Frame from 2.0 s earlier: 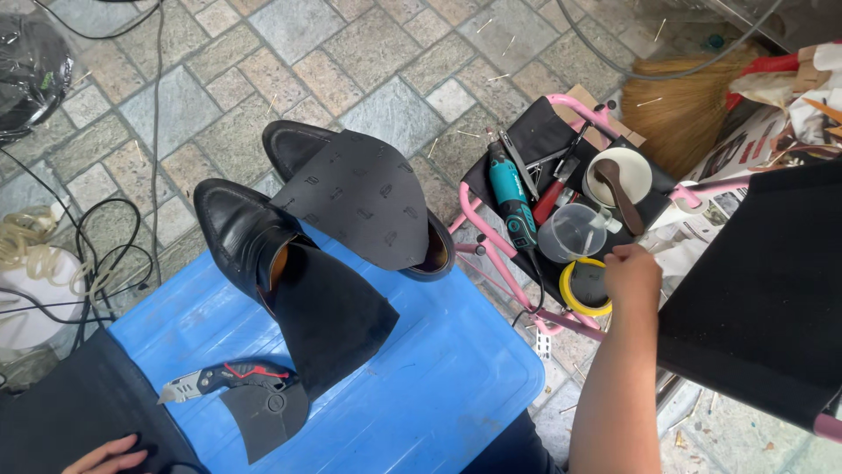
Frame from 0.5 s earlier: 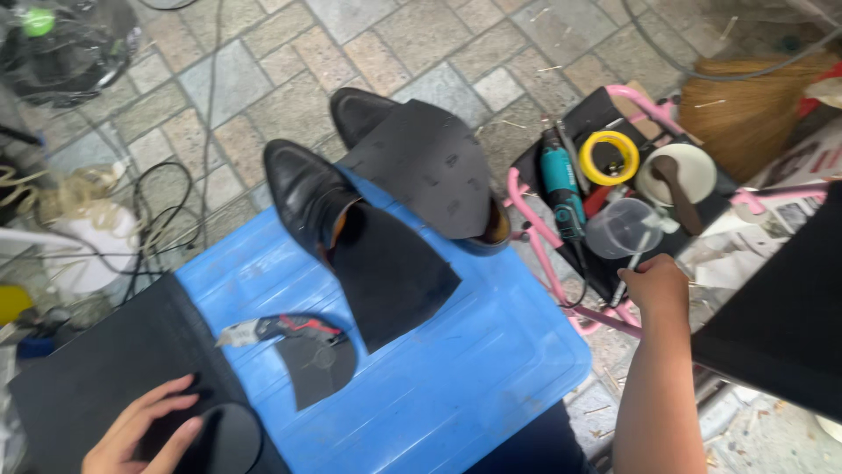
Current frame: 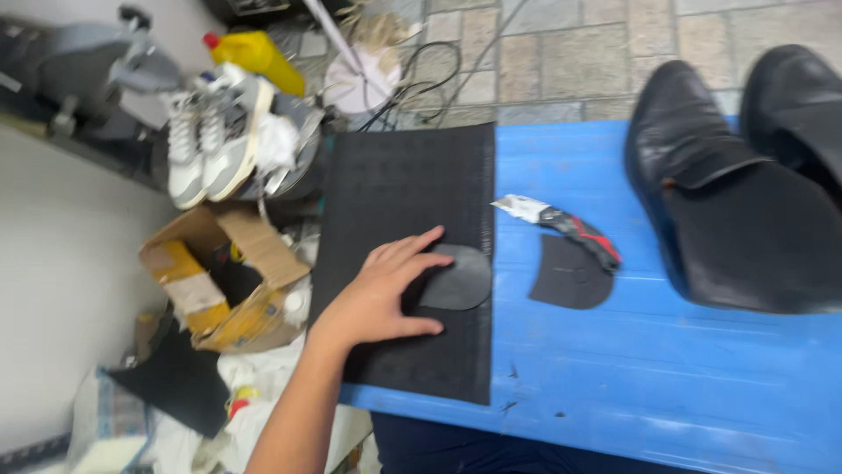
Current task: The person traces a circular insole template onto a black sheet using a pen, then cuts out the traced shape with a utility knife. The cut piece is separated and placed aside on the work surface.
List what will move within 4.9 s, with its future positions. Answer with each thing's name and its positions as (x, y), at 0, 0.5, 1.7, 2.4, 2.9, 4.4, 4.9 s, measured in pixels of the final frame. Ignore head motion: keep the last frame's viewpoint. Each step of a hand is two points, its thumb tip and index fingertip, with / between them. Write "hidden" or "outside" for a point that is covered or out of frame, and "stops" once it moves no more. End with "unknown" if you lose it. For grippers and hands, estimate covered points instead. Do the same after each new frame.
white pen: hidden hidden (381, 327) (361, 361) (379, 362) outside outside
smooth dark grey heel template: (454, 276) (414, 359) (376, 391) (376, 405) (374, 407) (379, 415) (387, 412)
left hand: (436, 332)/(447, 261) (398, 394)/(406, 324) (369, 428)/(363, 381) (372, 447)/(359, 398) (370, 448)/(356, 402) (371, 445)/(355, 416) (378, 440)/(358, 389)

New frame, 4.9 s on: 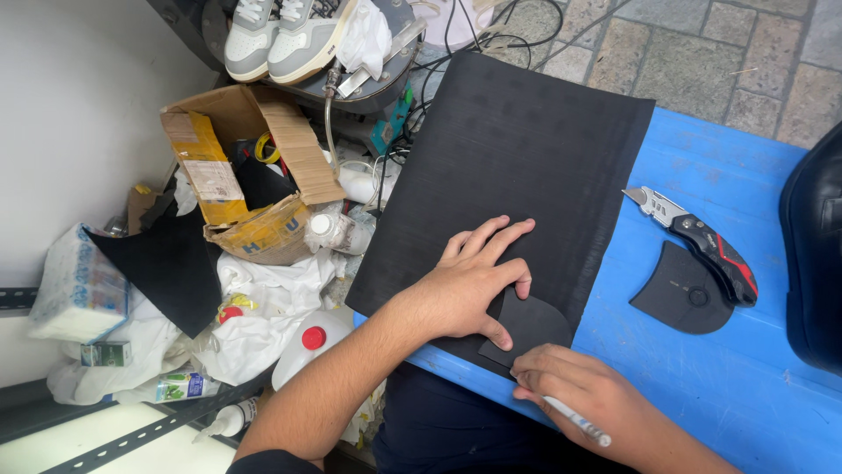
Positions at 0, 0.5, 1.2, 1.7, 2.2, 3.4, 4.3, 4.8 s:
white pen: (566, 412) (558, 393) (648, 380) (708, 319) (706, 325) (728, 321) (667, 275) (646, 199)
smooth dark grey heel template: (530, 332) (529, 333) (525, 328) (484, 238) (469, 211) (558, 222) (563, 205) (551, 198)
left hand: (504, 350)/(513, 296) (504, 349)/(512, 295) (502, 346)/(524, 312) (459, 282)/(466, 224) (449, 255)/(443, 202) (529, 260)/(546, 205) (535, 245)/(549, 191) (526, 237)/(547, 182)
right hand: (506, 396)/(520, 386) (506, 391)/(515, 382) (590, 378)/(588, 372) (632, 327)/(638, 313) (621, 326)/(616, 311) (642, 322)/(649, 294) (649, 316)/(670, 266) (651, 232)/(666, 224)

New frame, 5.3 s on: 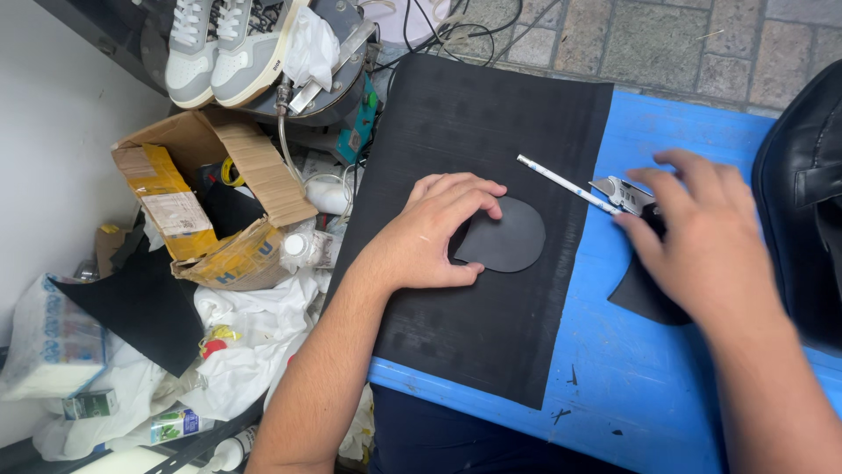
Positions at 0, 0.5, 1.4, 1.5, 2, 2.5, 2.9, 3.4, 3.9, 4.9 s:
black and red utility knife: (654, 213) (717, 231) (544, 315) (545, 315) (543, 315) (553, 320) (564, 325) (584, 339) (591, 354) (579, 378)
left hand: (478, 273)/(491, 221) (479, 277)/(492, 224) (481, 283)/(493, 227) (482, 285)/(493, 227) (485, 294)/(503, 202) (483, 294)/(504, 198) (482, 295)/(503, 196) (481, 291)/(504, 196) (482, 286)/(504, 196) (534, 291)/(538, 225)
right hand: (623, 221)/(636, 184) (690, 241)/(713, 206) (522, 323)/(507, 296) (523, 323)/(506, 297) (521, 325)/(506, 295) (529, 331)/(520, 302) (540, 335)/(531, 304) (562, 348)/(554, 311) (572, 361)/(565, 323) (558, 371)/(567, 342)

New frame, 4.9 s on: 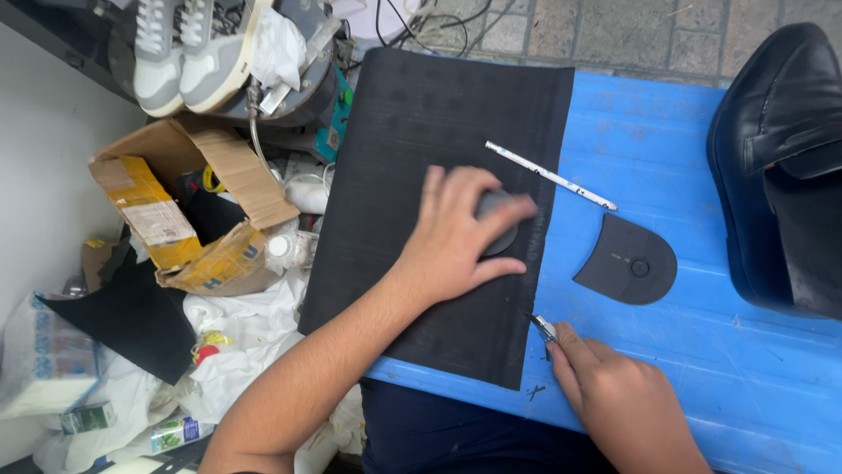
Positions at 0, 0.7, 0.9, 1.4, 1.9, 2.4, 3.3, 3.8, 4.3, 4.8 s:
black and red utility knife: (572, 358) (562, 364) (561, 369) (595, 386) (524, 380) (508, 387) (520, 388) (548, 382) (585, 373) (599, 328)
left hand: (523, 277)/(522, 212) (527, 306)/(538, 280) (528, 306)/(538, 280) (524, 297)/(542, 263) (484, 284)/(499, 213) (475, 304)/(490, 210) (463, 343)/(472, 213) stops
right hand: (552, 354)/(560, 325) (535, 350)/(556, 357) (538, 355)/(556, 364) (571, 381)/(590, 377) (503, 390)/(504, 374) (484, 398)/(490, 382) (503, 402)/(505, 387) (536, 400)/(527, 378) (579, 396)/(553, 371) (594, 364)/(553, 343)

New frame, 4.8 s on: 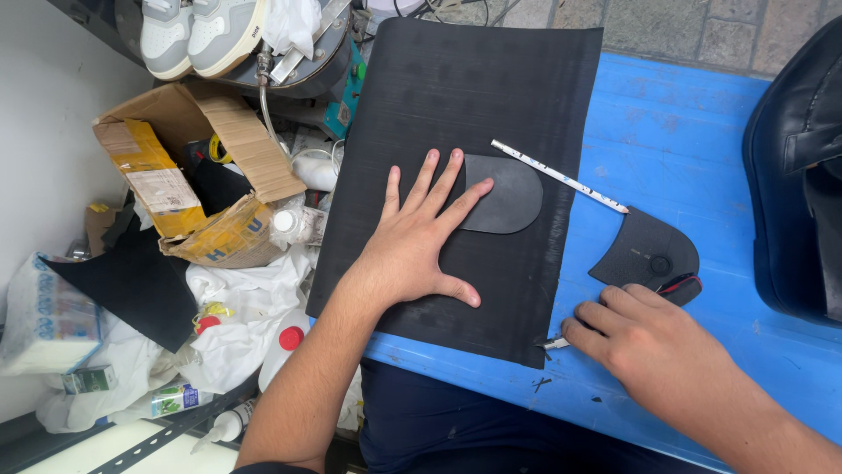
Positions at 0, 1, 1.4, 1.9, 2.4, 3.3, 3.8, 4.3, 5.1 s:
white pen: (560, 176) (560, 176) (560, 176) (560, 176) (560, 176) (615, 214) (604, 226) stops
smooth dark grey heel template: (501, 194) (506, 194) (498, 277) (516, 312) (525, 313) (547, 219) (554, 209) stops
black and red utility knife: (616, 313) (645, 337) (645, 354) (625, 341) (635, 335) (672, 288) (671, 292) (684, 307) (684, 307)
left hand: (476, 316)/(490, 183) (490, 275)/(486, 195) (474, 313)/(476, 240) (492, 362)/(510, 270) (486, 337)/(476, 240) (556, 262)/(549, 236) (491, 354)/(544, 321) (508, 364)/(543, 329) (513, 366)/(533, 333)
right hand: (608, 349)/(567, 326) (619, 345)/(628, 330) (638, 301)/(607, 301) (583, 325)/(586, 300) (584, 315)/(605, 304) (644, 273)/(701, 246) (620, 311)/(645, 290) (527, 372)/(530, 366) (535, 368)/(530, 371)

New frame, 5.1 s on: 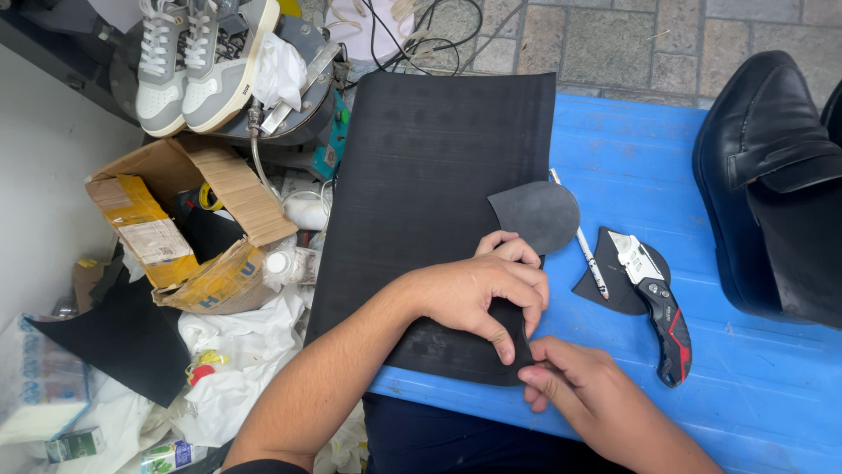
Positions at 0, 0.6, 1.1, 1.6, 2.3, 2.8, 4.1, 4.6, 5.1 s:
black and red utility knife: (658, 302) (658, 302) (643, 299) (627, 342) (583, 347) (578, 342) (561, 343) (646, 295) (666, 305)
large black rubber sheet: (434, 224) (433, 217) (419, 223) (416, 221) (419, 213) (420, 212) (429, 205) (431, 209) (435, 210)
left hand: (507, 372)/(523, 339) (543, 385)/(528, 311) (514, 351)/(517, 322) (521, 356)/(521, 322) (518, 363)/(523, 327) (517, 363)/(522, 330) (517, 368)/(521, 331) (519, 370)/(519, 317) (512, 386)/(535, 332)
right hand: (528, 373)/(524, 377) (536, 364)/(528, 364) (606, 322)/(625, 294) (599, 352)/(590, 290) (566, 365)/(542, 330) (556, 362)/(532, 327) (543, 357)/(529, 332) (620, 284)/(636, 260) (516, 360)/(513, 383)

